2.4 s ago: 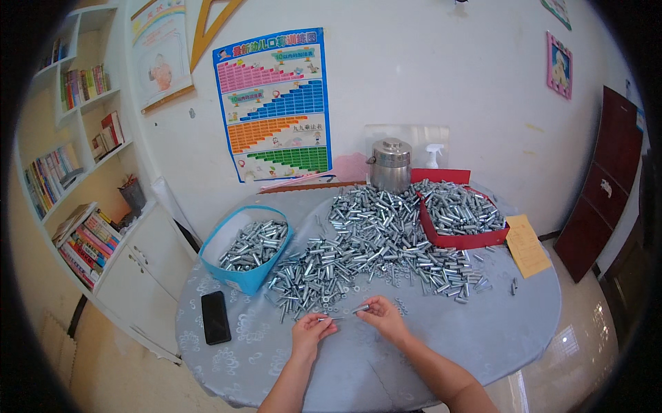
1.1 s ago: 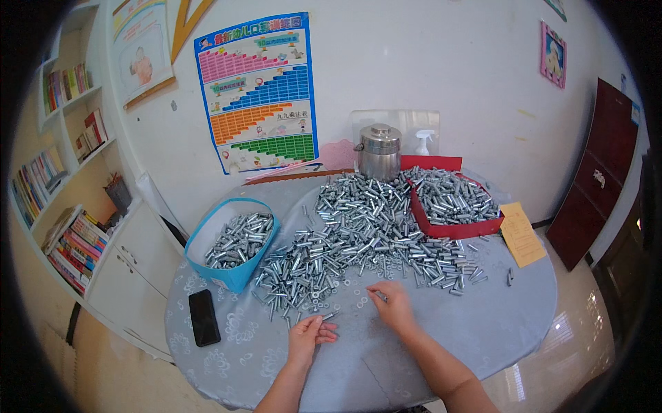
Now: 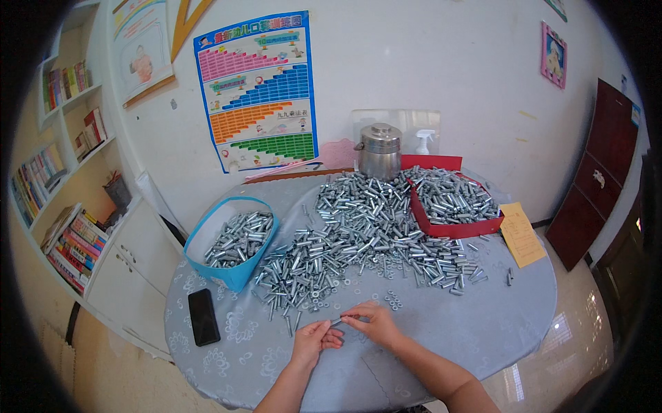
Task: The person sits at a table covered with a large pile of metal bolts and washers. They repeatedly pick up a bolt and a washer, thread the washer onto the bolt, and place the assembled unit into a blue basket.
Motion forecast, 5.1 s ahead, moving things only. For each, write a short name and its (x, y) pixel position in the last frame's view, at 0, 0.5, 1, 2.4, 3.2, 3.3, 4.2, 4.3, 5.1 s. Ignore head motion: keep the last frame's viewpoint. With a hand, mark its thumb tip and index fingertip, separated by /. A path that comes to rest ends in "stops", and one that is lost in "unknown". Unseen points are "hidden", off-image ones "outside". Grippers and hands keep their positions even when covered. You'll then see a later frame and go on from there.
small metal nut: hidden hidden hidden (361, 306) (351, 318) (348, 318) (343, 316) (342, 314) hidden
left hand: (327, 322)/(334, 326) (323, 321)/(330, 325) (325, 321)/(332, 325) (325, 322)/(333, 327) (328, 322)/(334, 327) (325, 321)/(333, 326) (321, 318)/(328, 322) (320, 318)/(326, 321) (257, 271)/(255, 265)
right hand: (347, 320)/(346, 314) (377, 301)/(379, 297) (353, 315)/(350, 314) (365, 311)/(365, 303) (354, 313)/(355, 319) (354, 311)/(352, 318) (353, 313)/(345, 317) (352, 315)/(344, 319) (361, 304)/(354, 308)

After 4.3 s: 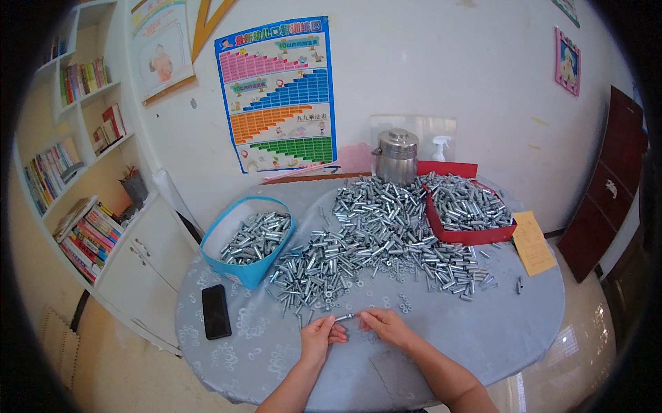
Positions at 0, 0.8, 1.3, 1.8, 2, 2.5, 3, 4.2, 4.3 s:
silver metal bolt: hidden hidden hidden (315, 312) (313, 308) (329, 312) (336, 316) (315, 312) (315, 312)
silver metal sleeve: hidden hidden hidden hidden (324, 282) (357, 304) (358, 309) (318, 310) (317, 310)
left hand: (332, 317)/(338, 321) (273, 269)/(271, 263) (315, 312)/(307, 314) (311, 308)/(309, 307) (312, 308)/(310, 303) (325, 314)/(322, 311) (329, 318)/(327, 315) (312, 311)/(315, 308) (312, 310)/(315, 308)
right hand: (364, 316)/(356, 320) (373, 306)/(366, 309) (370, 307)/(366, 307) (320, 287)/(323, 278) (327, 286)/(329, 280) (359, 309)/(356, 303) (359, 316)/(358, 306) (358, 310)/(359, 302) (356, 309)/(358, 302)

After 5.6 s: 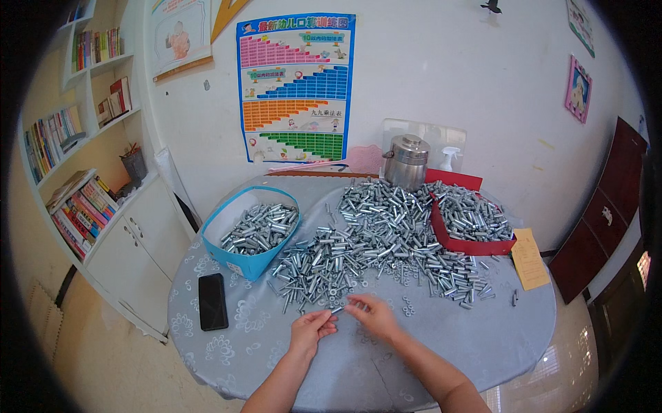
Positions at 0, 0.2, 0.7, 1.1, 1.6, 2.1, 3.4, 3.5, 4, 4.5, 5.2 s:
silver metal bolt: (335, 310) (335, 309) (335, 308) (336, 308) (336, 309) (336, 308) (334, 306) (335, 308) (343, 314) (343, 311) (315, 303)
silver metal sleeve: (336, 310) (336, 308) (335, 308) (336, 308) (336, 309) (336, 308) (335, 305) (336, 307) (343, 314) (342, 312) (317, 301)
small flat washer: (341, 308) (341, 306) (340, 306) (341, 306) (341, 306) (341, 305) (340, 303) (341, 305) (349, 312) (350, 309) (323, 298)
small metal nut: hidden hidden hidden hidden hidden hidden (354, 296) (352, 299) (353, 310) (353, 309) (325, 297)
right hand: (352, 306)/(352, 300) (369, 289)/(369, 284) (363, 291)/(365, 288) (364, 295)/(367, 290) (351, 302)/(350, 299) (348, 302)/(346, 302) (355, 303)/(353, 292) (356, 304)/(353, 295) (358, 312)/(355, 307) (362, 309)/(358, 314) (366, 307)/(356, 315)

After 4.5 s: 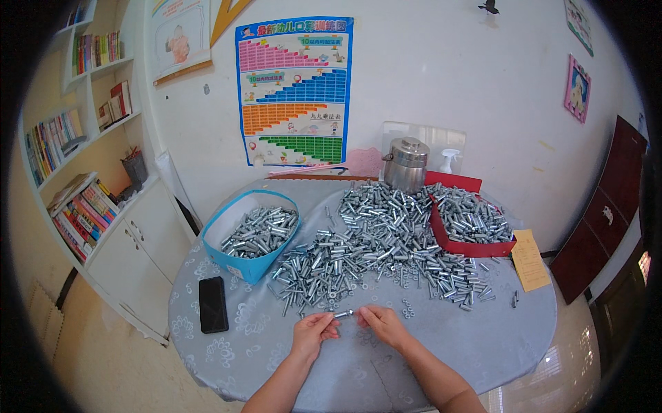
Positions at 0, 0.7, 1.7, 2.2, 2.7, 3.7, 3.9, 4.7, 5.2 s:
silver metal bolt: (342, 314) (314, 305) hidden hidden hidden hidden hidden hidden hidden
silver metal sleeve: (341, 315) (317, 304) hidden hidden hidden hidden hidden hidden hidden
silver bolt with sleeve: hidden hidden (306, 293) (331, 304) (341, 312) (349, 316) stops
small flat washer: (350, 312) (322, 301) hidden hidden hidden hidden hidden hidden hidden
small metal nut: (353, 312) (324, 300) hidden hidden hidden hidden hidden hidden hidden
small flat washer: hidden hidden hidden (372, 310) (374, 311) (358, 315) (356, 314) stops
left hand: (328, 316)/(332, 315) (310, 306)/(313, 305) (312, 296)/(302, 293) (334, 304)/(329, 297) (339, 313)/(334, 306) (336, 316)/(338, 315) stops
right hand: (362, 311)/(358, 316) (365, 310)/(356, 318) (377, 300)/(369, 306) (379, 300)/(373, 301) (376, 314)/(378, 307) (364, 315)/(362, 313) (361, 316)/(359, 311) (376, 290)/(378, 285) (364, 307)/(362, 307)

